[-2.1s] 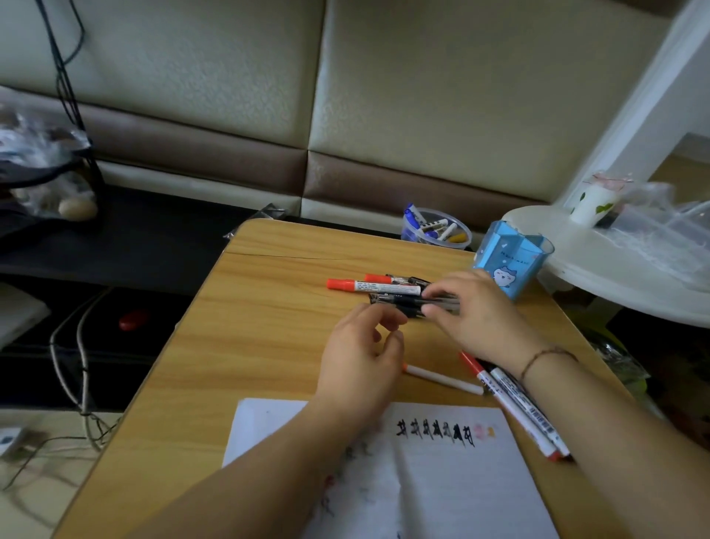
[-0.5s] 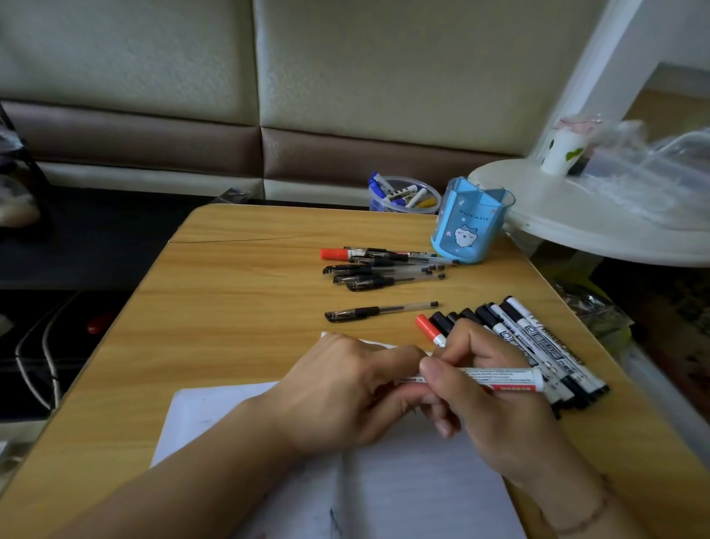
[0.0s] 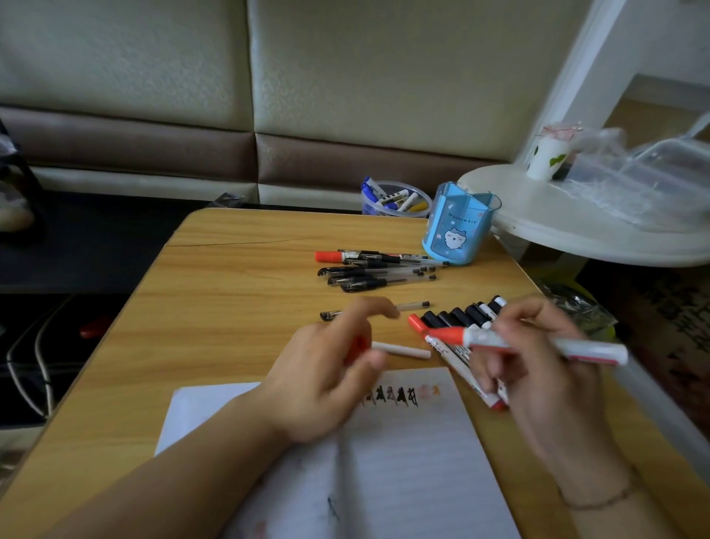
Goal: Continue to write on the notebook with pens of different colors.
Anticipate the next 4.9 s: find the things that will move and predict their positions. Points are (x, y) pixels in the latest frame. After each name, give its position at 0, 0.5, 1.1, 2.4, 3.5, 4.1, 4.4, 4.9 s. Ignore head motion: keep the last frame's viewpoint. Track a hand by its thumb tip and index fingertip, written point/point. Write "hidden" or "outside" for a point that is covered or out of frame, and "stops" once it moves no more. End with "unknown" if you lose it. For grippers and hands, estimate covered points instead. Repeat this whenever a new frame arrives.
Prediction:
red-capped whiteboard marker: (526, 346) (514, 368) (517, 370) (454, 359) (435, 340) (369, 331) (370, 348) (370, 348)
left hand: (390, 344)/(398, 308) (374, 324)/(377, 283) (388, 343)/(387, 296) (394, 344)/(396, 329) (387, 328)/(390, 310) (296, 265)/(312, 254) (291, 267)/(305, 252) (287, 264)/(295, 247)
right hand: (482, 319)/(497, 343) (479, 346)/(496, 380) (483, 348)/(500, 383) (486, 355)/(439, 345) (454, 343)/(460, 327) (381, 332)/(379, 320) (368, 250)/(363, 246) (323, 261)/(332, 253)

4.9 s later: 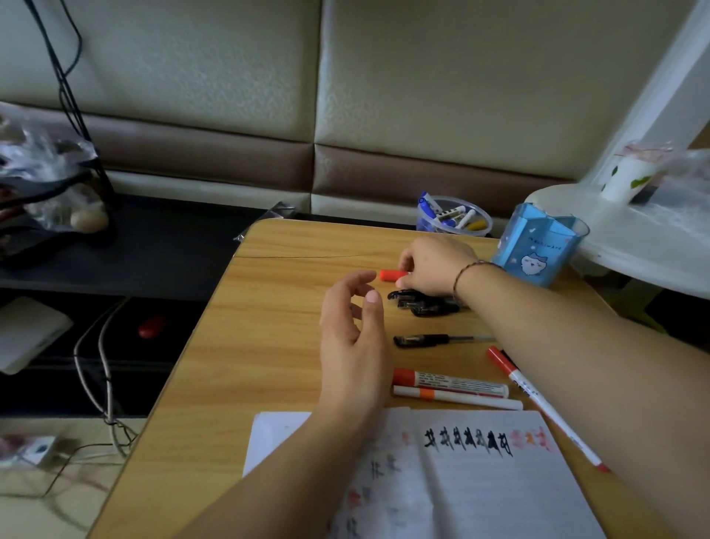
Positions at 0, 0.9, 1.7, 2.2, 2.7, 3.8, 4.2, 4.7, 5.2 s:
orange-red capped white marker: (408, 276) (499, 374) (579, 435) (587, 468) (544, 453) (536, 451) (585, 424) (564, 397) (565, 401)
left hand: (372, 289)/(383, 272) (461, 346)/(465, 334) (527, 413)/(515, 393) (550, 482)/(534, 422) (419, 307)/(439, 311) (445, 338)/(434, 290) (449, 351)/(449, 330) (466, 366)/(468, 342) (480, 363)/(486, 359)
right hand: (389, 280)/(397, 272) (602, 366)/(594, 369) (581, 436)/(585, 432) (569, 441)/(577, 459) (490, 441)/(511, 466) (482, 437)/(502, 461) (544, 427)/(535, 416) (573, 394)/(539, 384) (576, 392)/(536, 381)

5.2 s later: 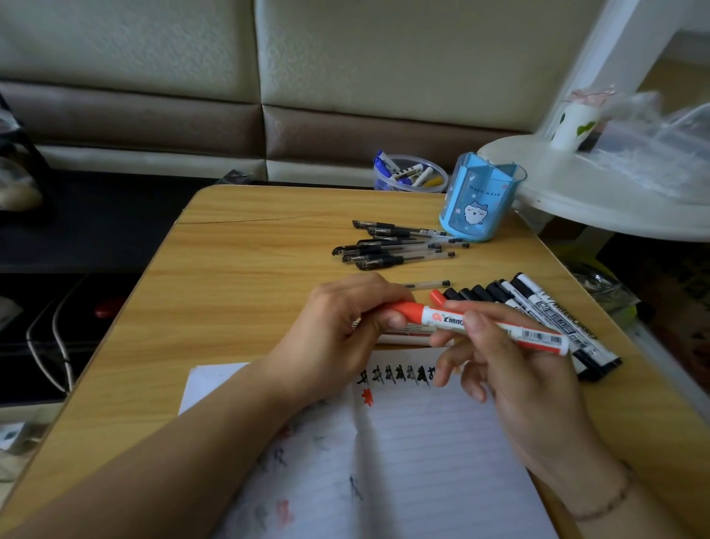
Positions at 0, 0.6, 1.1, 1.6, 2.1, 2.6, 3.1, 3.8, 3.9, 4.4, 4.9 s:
orange-red capped white marker: (472, 325) (412, 291) (387, 314) stops
black gel pen with clear barrel: (419, 286) (419, 286) (419, 286) (353, 258) (400, 251) (460, 304) (455, 356) (452, 359) (452, 362) (475, 348) (487, 333)
left hand: (401, 300)/(411, 297) (324, 254)/(334, 224) (322, 275)/(344, 270) (347, 275)/(349, 261) (369, 273)/(363, 286) (403, 312)/(407, 287) (353, 272)/(364, 240) (362, 275)/(375, 257) (364, 275)/(376, 258) (378, 290)/(384, 263) (382, 291)/(391, 280)
right hand: (475, 312)/(446, 309) (442, 294)/(445, 282) (414, 262)/(409, 259) (361, 263)/(365, 260) (379, 251)/(387, 263) (409, 290)/(420, 309) (381, 356)/(423, 383) (383, 360)/(423, 384) (383, 360)/(425, 385) (407, 337)/(416, 336) (449, 322)/(439, 323)

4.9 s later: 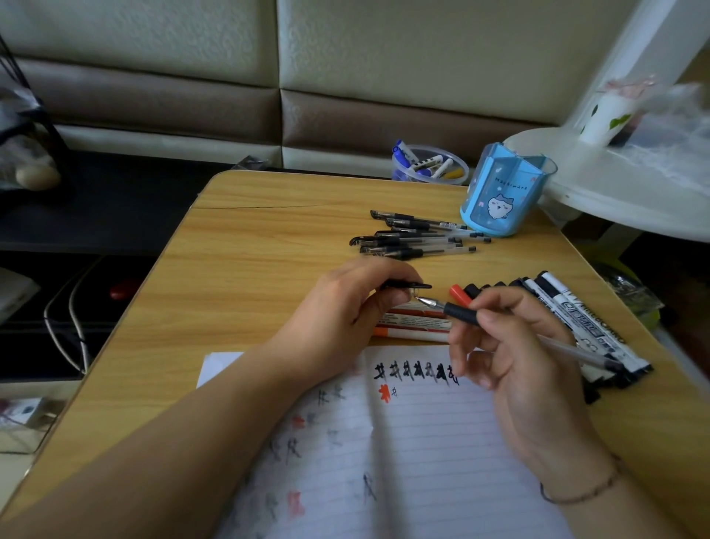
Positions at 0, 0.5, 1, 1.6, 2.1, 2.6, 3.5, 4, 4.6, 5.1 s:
black gel pen with clear barrel: (519, 333) (489, 315) (470, 293) (406, 301) stops
black gel pen with barcode label: (418, 220) (418, 220) (418, 220) (418, 220) (417, 218) (409, 227) (528, 350) (503, 368) (487, 366) (485, 367)
left hand: (403, 284)/(412, 272) (405, 292)/(422, 279) (395, 287)/(411, 274) (352, 268)/(364, 280) (348, 245)/(357, 258) (373, 262)/(360, 216) (400, 293)/(421, 271) (404, 290)/(428, 253) (416, 305)/(422, 275) (416, 305)/(424, 281)
right hand: (475, 319)/(464, 320) (453, 311)/(443, 298) (474, 297)/(464, 272) (545, 224)/(557, 201) (440, 214)/(436, 219) (415, 225)/(412, 223) (460, 330)/(442, 327) (416, 351)/(452, 376) (406, 357)/(449, 386) (410, 359)/(451, 386)

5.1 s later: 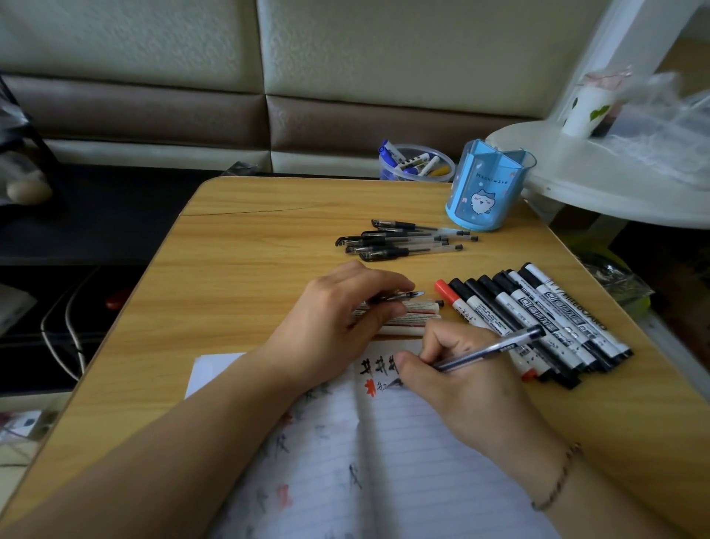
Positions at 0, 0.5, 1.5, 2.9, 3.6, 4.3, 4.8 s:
black gel pen with barcode label: (466, 358) (507, 340) (474, 316) (380, 291) stops
black gel pen with clear barrel: (420, 228) (420, 228) (420, 228) (419, 229) (445, 269) (474, 317) (476, 349)
left hand: (399, 301)/(406, 278) (400, 303)/(401, 278) (392, 299)/(400, 285) (359, 264)/(359, 262) (371, 268)/(352, 225) (422, 309)/(427, 294) (349, 249)/(355, 219)
right hand: (394, 353)/(433, 377) (431, 322)/(440, 330) (443, 315)/(429, 309) (422, 225)/(425, 225) (442, 274)/(437, 266) (427, 305)/(429, 315) (392, 348)/(432, 374)

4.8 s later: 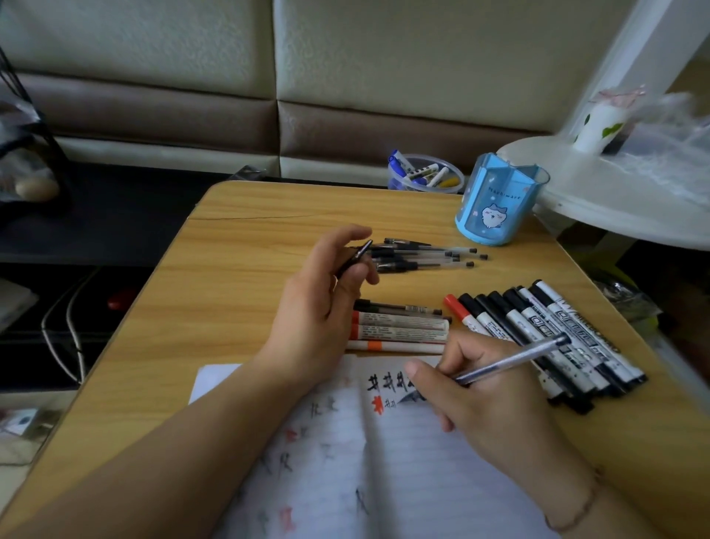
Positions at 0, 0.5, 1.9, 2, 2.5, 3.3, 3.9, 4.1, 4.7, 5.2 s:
black gel pen with clear barrel: (486, 369) (482, 367) (513, 341) (512, 340) (490, 335) (462, 325) (364, 298) stops
black gel pen with clear barrel: (430, 247) (430, 247) (430, 247) (430, 247) (430, 247) (430, 247) (430, 247) (430, 247) (433, 246) (439, 216)
left hand: (360, 262)/(368, 231) (374, 270)/(385, 259) (393, 284)/(402, 276) (394, 288)/(407, 279) (403, 299)/(416, 292) (409, 299)/(414, 296) (334, 261)/(336, 276) (347, 261)/(343, 281) (344, 254)/(346, 276) (350, 260)/(342, 245)
right hand: (402, 366)/(443, 395) (406, 357)/(449, 393) (471, 328)/(456, 324) (471, 331)/(462, 327) (440, 322)/(445, 321) (426, 329)/(419, 308) (504, 293)/(490, 273) (507, 285)/(501, 271) (456, 247)/(447, 241) (467, 219)/(457, 217)

